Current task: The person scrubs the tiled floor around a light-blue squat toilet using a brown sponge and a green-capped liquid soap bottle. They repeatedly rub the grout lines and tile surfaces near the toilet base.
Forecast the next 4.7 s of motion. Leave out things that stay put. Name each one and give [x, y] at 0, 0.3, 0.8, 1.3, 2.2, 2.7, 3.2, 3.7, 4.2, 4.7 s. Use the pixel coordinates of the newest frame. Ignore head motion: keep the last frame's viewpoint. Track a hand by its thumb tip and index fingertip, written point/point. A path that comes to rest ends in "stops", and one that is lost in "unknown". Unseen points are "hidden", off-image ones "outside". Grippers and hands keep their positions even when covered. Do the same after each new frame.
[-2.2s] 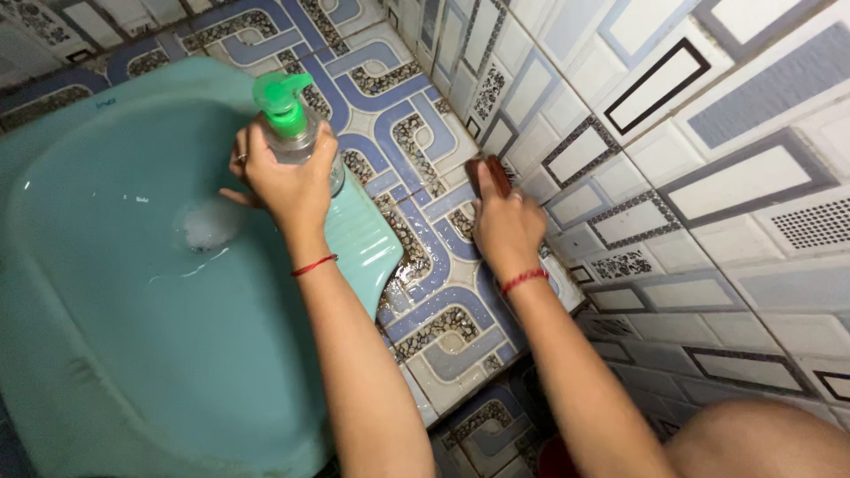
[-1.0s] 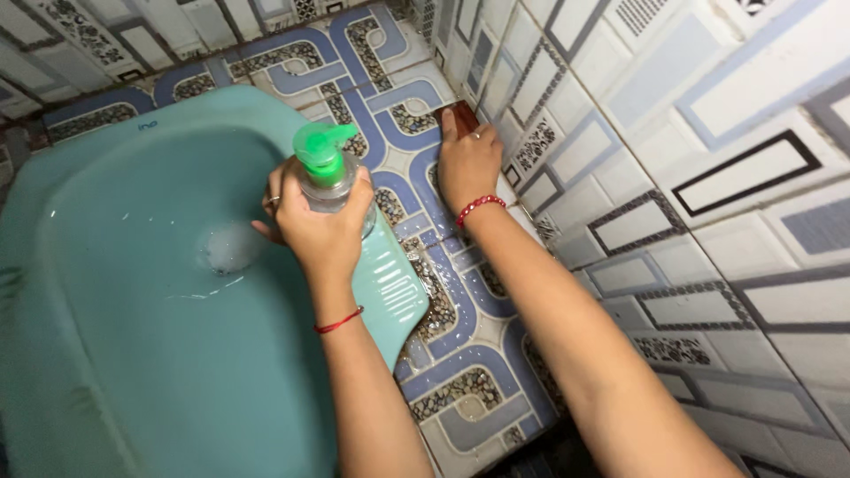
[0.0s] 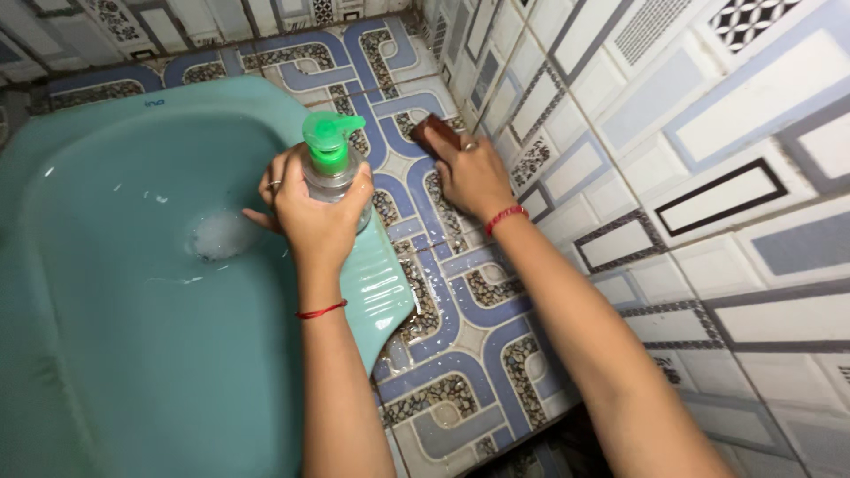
brown scrubbing sponge block: [437, 135] [446, 183] [457, 246] [460, 260] [429, 156] [423, 104] [426, 81] [414, 99] [397, 152] [398, 200]
left hand: [368, 173]/[323, 147] [363, 176]/[320, 151] [363, 174]/[318, 148] [364, 173]/[316, 147] [369, 163]/[328, 140] [365, 162]/[324, 141] [362, 157]/[323, 138] [360, 160]/[326, 142] stops
right hand: [441, 166]/[428, 132] [450, 213]/[436, 176] [469, 278]/[446, 242] [476, 295]/[446, 258] [441, 187]/[418, 150] [424, 130]/[413, 95] [428, 111]/[417, 69] [417, 130]/[403, 93] [415, 187]/[383, 152] [412, 231]/[381, 200]

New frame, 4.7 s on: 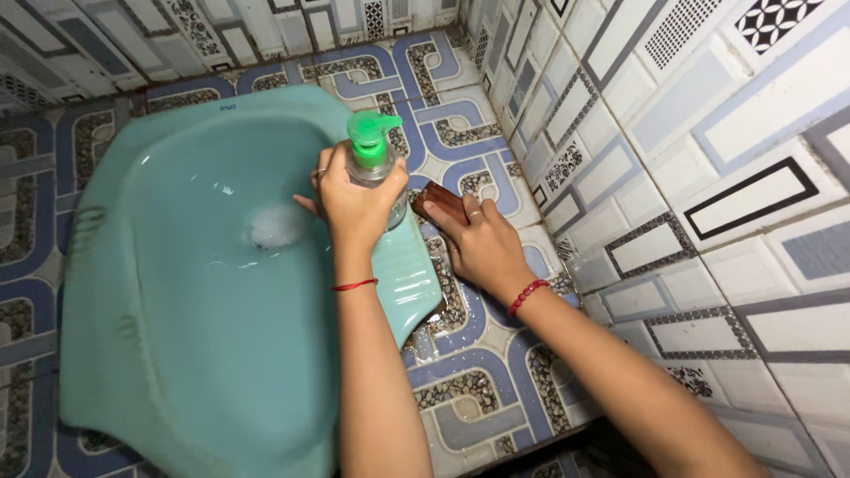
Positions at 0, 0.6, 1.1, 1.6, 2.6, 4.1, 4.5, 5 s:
clear soap bottle with green pump: [373, 166] [374, 167] [373, 161] [378, 160] [374, 165] [386, 179] [386, 179] [378, 162]
brown scrubbing sponge block: [441, 204] [434, 159] [460, 109] [470, 87] [440, 158] [501, 201] [499, 193] [454, 221]
left hand: [403, 164]/[370, 148] [403, 164]/[370, 143] [405, 162]/[367, 140] [409, 160]/[373, 137] [404, 163]/[372, 144] [359, 62]/[354, 96] [357, 55]/[357, 93] [407, 147]/[358, 103]
right hand: [452, 236]/[425, 203] [446, 190]/[420, 152] [464, 138]/[451, 102] [465, 111]/[462, 77] [444, 188]/[428, 154] [496, 229]/[490, 191] [497, 223]/[490, 187] [451, 239]/[457, 204]

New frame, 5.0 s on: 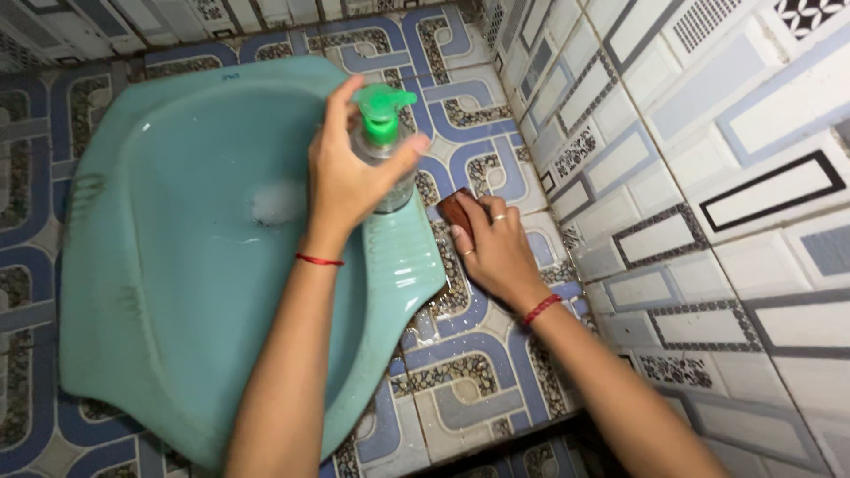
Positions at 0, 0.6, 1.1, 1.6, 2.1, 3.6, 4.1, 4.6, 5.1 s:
clear soap bottle with green pump: [384, 151] [381, 157] [374, 151] [379, 143] [382, 151] [382, 154] [383, 149] [388, 137] [382, 133]
brown scrubbing sponge block: [460, 212] [427, 141] [425, 124] [450, 213] [437, 191] [402, 112] [426, 124] [438, 127] [458, 60]
left hand: [414, 141]/[364, 90] [406, 151]/[383, 127] [399, 136]/[371, 103] [399, 128]/[366, 84] [406, 131]/[376, 88] [400, 140]/[376, 83] [394, 129]/[392, 72] [386, 114]/[400, 60] [383, 102]/[403, 58]
right hand: [456, 231]/[464, 194] [421, 165]/[422, 134] [417, 148]/[419, 114] [446, 238]/[445, 210] [431, 214]/[431, 190] [392, 129]/[395, 110] [417, 145]/[419, 116] [426, 148]/[428, 123] [443, 76]/[449, 55]

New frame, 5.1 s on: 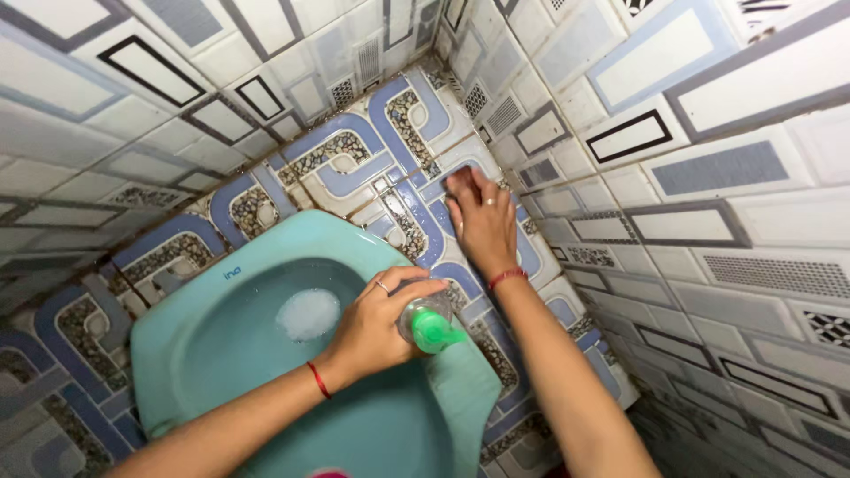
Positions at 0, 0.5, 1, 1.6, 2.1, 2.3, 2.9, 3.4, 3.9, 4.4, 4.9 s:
brown scrubbing sponge block: [461, 183] [470, 140] [516, 208] [564, 292] [549, 267] [533, 236] [483, 152] [499, 176] [544, 256] [565, 303] [533, 290]
right hand: [449, 203]/[450, 181] [453, 160]/[460, 138] [497, 224]/[505, 204] [545, 306]/[561, 294] [530, 280]/[541, 266] [514, 252]/[525, 237] [464, 167]/[476, 149] [483, 195]/[492, 174] [525, 271]/[537, 254] [546, 314]/[565, 302] [514, 299]/[528, 284]

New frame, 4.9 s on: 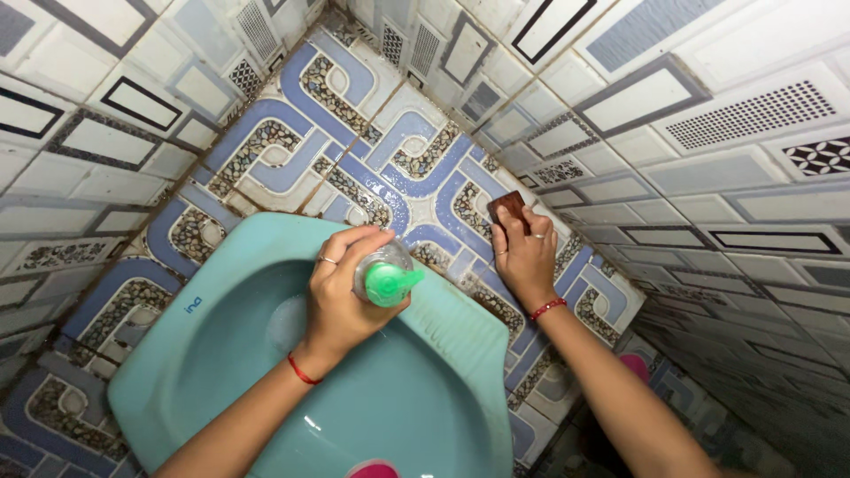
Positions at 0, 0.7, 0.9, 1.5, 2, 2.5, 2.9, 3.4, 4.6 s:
brown scrubbing sponge block: [509, 212] [393, 129] [371, 99] [367, 60] [445, 128] [514, 224] [500, 214] [407, 142] [388, 73]
right hand: [494, 229]/[502, 209] [384, 156]/[384, 133] [363, 127]/[363, 102] [357, 87]/[355, 61] [434, 152]/[435, 128] [500, 244]/[504, 221] [487, 237]/[491, 216] [400, 169]/[395, 145] [383, 98]/[370, 71]

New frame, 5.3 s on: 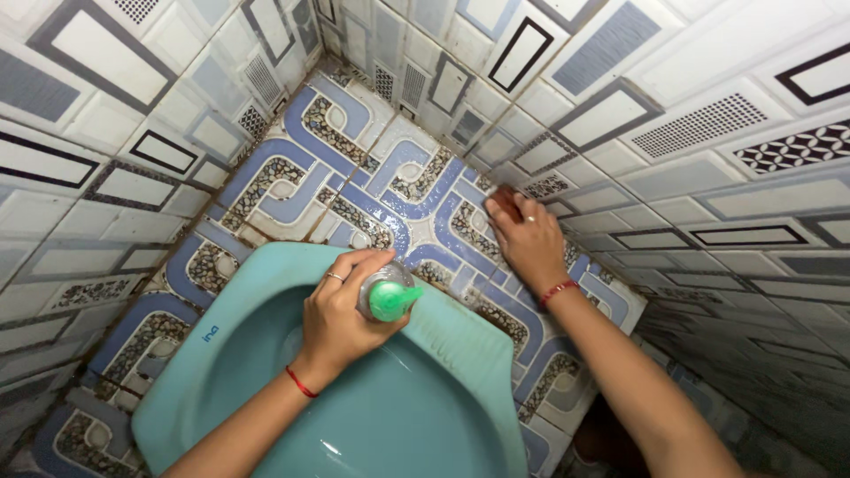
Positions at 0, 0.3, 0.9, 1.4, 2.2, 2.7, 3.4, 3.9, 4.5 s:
clear soap bottle with green pump: [386, 292] [387, 293] [369, 287] [371, 289] [390, 295] [427, 312] [426, 309] [424, 308] [416, 304]
brown scrubbing sponge block: [505, 203] [536, 226] [501, 199] [425, 142] [518, 209] [573, 248] [533, 212] [533, 216] [541, 224]
left hand: [408, 305]/[390, 253] [407, 308]/[390, 255] [394, 301]/[375, 249] [395, 302]/[375, 246] [415, 305]/[400, 256] [447, 324]/[441, 270] [443, 325]/[437, 270] [443, 324]/[435, 271] [437, 323]/[426, 271]
right hand: [493, 226]/[490, 203] [521, 246]/[523, 224] [497, 221]/[483, 204] [428, 164]/[409, 146] [513, 230]/[501, 211] [562, 272]/[557, 249] [534, 233]/[513, 218] [525, 238]/[516, 217] [537, 254]/[541, 225]

